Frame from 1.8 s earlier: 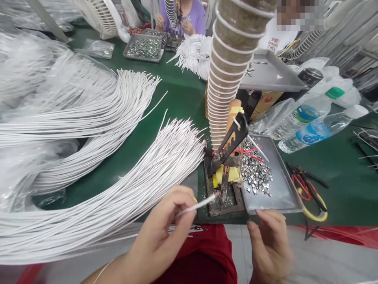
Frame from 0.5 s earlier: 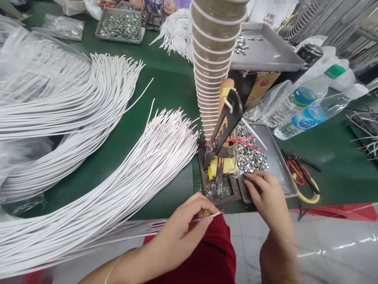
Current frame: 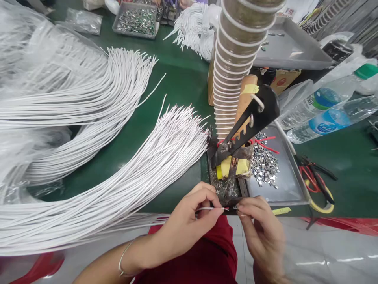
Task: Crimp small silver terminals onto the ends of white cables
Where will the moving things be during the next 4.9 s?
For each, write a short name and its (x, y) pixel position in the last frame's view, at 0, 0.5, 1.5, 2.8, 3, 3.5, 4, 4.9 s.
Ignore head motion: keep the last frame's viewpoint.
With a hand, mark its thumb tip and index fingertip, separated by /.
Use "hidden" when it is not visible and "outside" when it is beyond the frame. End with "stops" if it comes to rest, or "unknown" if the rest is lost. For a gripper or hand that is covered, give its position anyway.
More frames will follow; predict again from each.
small bunch of white cables: hidden hidden hidden hidden hidden (181, 174) (223, 240) (218, 224)
small yellow terminal holder: (220, 210) (226, 207) (224, 206) hidden hidden hidden (224, 258) (225, 250)
left hand: (219, 208)/(219, 214) (224, 209)/(218, 212) (220, 206)/(217, 210) (198, 182)/(202, 177) (182, 164)/(182, 151) (175, 185)/(185, 190) (222, 243)/(228, 248) (225, 224)/(222, 242)
right hand: (242, 211)/(239, 209) (240, 214)/(234, 210) (238, 212)/(236, 214) (254, 183)/(254, 186) (254, 185)/(253, 187) (265, 195)/(268, 192) unknown

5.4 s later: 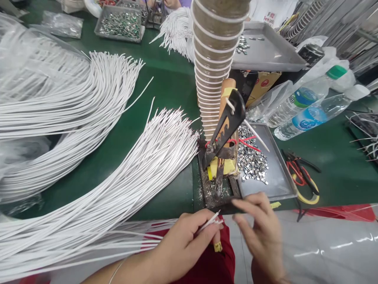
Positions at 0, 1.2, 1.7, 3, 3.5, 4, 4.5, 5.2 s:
small bunch of white cables: (208, 223) (193, 204) (192, 202) (195, 209) (208, 220) (212, 223) (214, 224) (215, 225)
small yellow terminal holder: (218, 247) (216, 207) (215, 204) (217, 207) hidden hidden hidden hidden
left hand: (217, 221)/(215, 245) (212, 206)/(206, 212) (212, 202)/(207, 209) (211, 208)/(208, 215) (211, 226)/(215, 229) (213, 224)/(219, 236) (217, 225)/(220, 238) (217, 225)/(224, 237)
right hand: (236, 209)/(232, 201) (231, 214)/(227, 211) (224, 211)/(223, 209) (228, 212)/(227, 214) (221, 221)/(217, 221) (225, 225)/(221, 225) (227, 226)/(223, 223) (256, 200)/(252, 200)

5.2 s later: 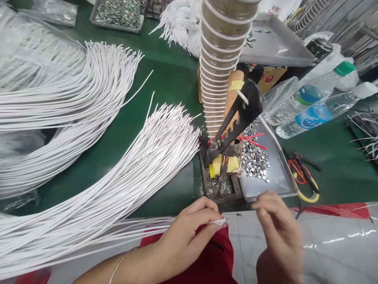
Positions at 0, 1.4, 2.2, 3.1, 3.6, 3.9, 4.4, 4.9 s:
small bunch of white cables: (216, 222) (199, 209) (195, 198) (213, 218) (214, 220) (207, 214) (199, 210) (198, 208)
small yellow terminal holder: hidden (218, 210) (217, 202) hidden hidden hidden (205, 209) (218, 207)
small silver terminal: hidden (222, 211) (221, 202) hidden hidden hidden hidden hidden
small silver terminal: hidden hidden hidden hidden hidden hidden (251, 186) (224, 205)
left hand: (219, 223)/(225, 235) (215, 213)/(213, 221) (215, 201)/(209, 205) (216, 225)/(223, 227) (217, 218)/(225, 231) (215, 214)/(221, 220) (213, 208)/(214, 215) (216, 207)/(211, 212)
right hand: (258, 198)/(253, 198) (228, 215)/(222, 211) (229, 210)/(227, 209) (226, 219)/(223, 217) (234, 212)/(228, 209) (252, 174)/(250, 171) (250, 190)/(250, 186) (232, 211)/(226, 207)

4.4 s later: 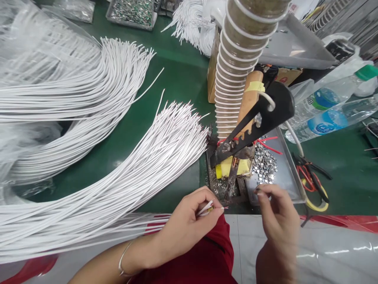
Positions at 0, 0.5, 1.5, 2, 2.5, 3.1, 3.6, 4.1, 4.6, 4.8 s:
small bunch of white cables: (204, 209) (204, 207) (202, 206) (214, 220) (221, 226) (214, 217) (205, 209) (203, 208) (203, 200) (202, 199)
small yellow terminal holder: (210, 209) (225, 208) (223, 206) (224, 210) (225, 214) (218, 212) (212, 210) (224, 208) (223, 202) (224, 202)
small silver terminal: (258, 189) (230, 206) (229, 207) (238, 224) hidden hidden hidden hidden hidden hidden
small silver terminal: hidden hidden hidden hidden hidden hidden (241, 199) (228, 208) (227, 203) (229, 203)
left hand: (219, 208)/(219, 216) (223, 208)/(217, 212) (219, 207)/(217, 212) (218, 224)/(223, 227) (223, 224)/(231, 237) (222, 219)/(227, 227) (221, 210)/(219, 218) (221, 209)/(217, 216) (221, 200)/(216, 207) (222, 199)/(216, 206)
right hand: (257, 193)/(257, 189) (238, 213)/(233, 208) (236, 213)/(235, 215) (226, 219)/(224, 219) (229, 225)/(229, 229) (256, 197)/(253, 192) (245, 201)/(244, 198) (232, 213)/(229, 209) (237, 212)/(235, 211) (236, 211)/(234, 211)

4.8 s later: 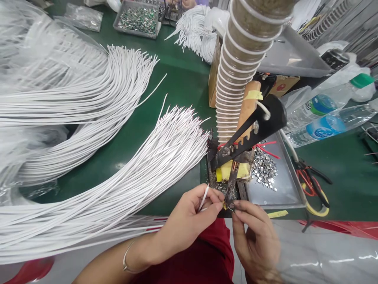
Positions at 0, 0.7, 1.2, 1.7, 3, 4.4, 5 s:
small bunch of white cables: (203, 202) (207, 212) (204, 207) (214, 221) (211, 213) (206, 201) (205, 207)
small yellow terminal holder: (224, 205) (227, 214) (225, 206) (230, 219) (211, 210) (224, 205) (223, 207)
small silver terminal: (229, 206) (233, 215) (230, 207) hidden hidden hidden hidden
small silver terminal: hidden hidden hidden hidden (263, 179) (228, 206) (229, 209)
left hand: (222, 202)/(217, 209) (224, 214)/(219, 222) (220, 207)/(216, 213) (223, 224)/(226, 230) (222, 213)/(222, 222) (221, 207)/(215, 209) (219, 211)/(217, 215)
right hand: (236, 214)/(235, 214) (235, 216)/(237, 216) (234, 213)/(234, 213) (233, 223)/(232, 216) (264, 184)/(261, 180) (235, 214)/(235, 214) (260, 200)/(262, 199)

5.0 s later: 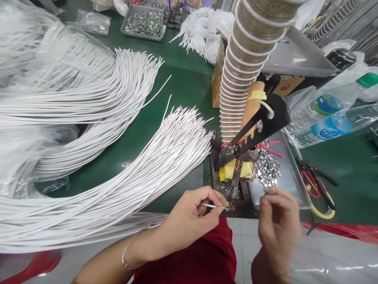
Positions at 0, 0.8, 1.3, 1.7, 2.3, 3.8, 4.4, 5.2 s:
small bunch of white cables: hidden hidden (209, 218) (223, 233) (218, 226) (208, 203) (208, 202) (208, 200)
small silver terminal: hidden hidden hidden hidden hidden (243, 203) (231, 207) (231, 207)
left hand: (222, 210)/(220, 213) (188, 165)/(190, 161) (191, 216)/(206, 221) (229, 237)/(235, 238) (228, 228)/(229, 237) (220, 206)/(218, 215) (223, 203)/(220, 211) (224, 204)/(220, 211)
right hand: (262, 200)/(264, 198) (262, 188)/(261, 188) (262, 231)/(262, 208) (238, 242)/(232, 232) (237, 230)/(237, 232) (245, 210)/(245, 206) (241, 215)/(239, 212) (233, 214)/(234, 213)

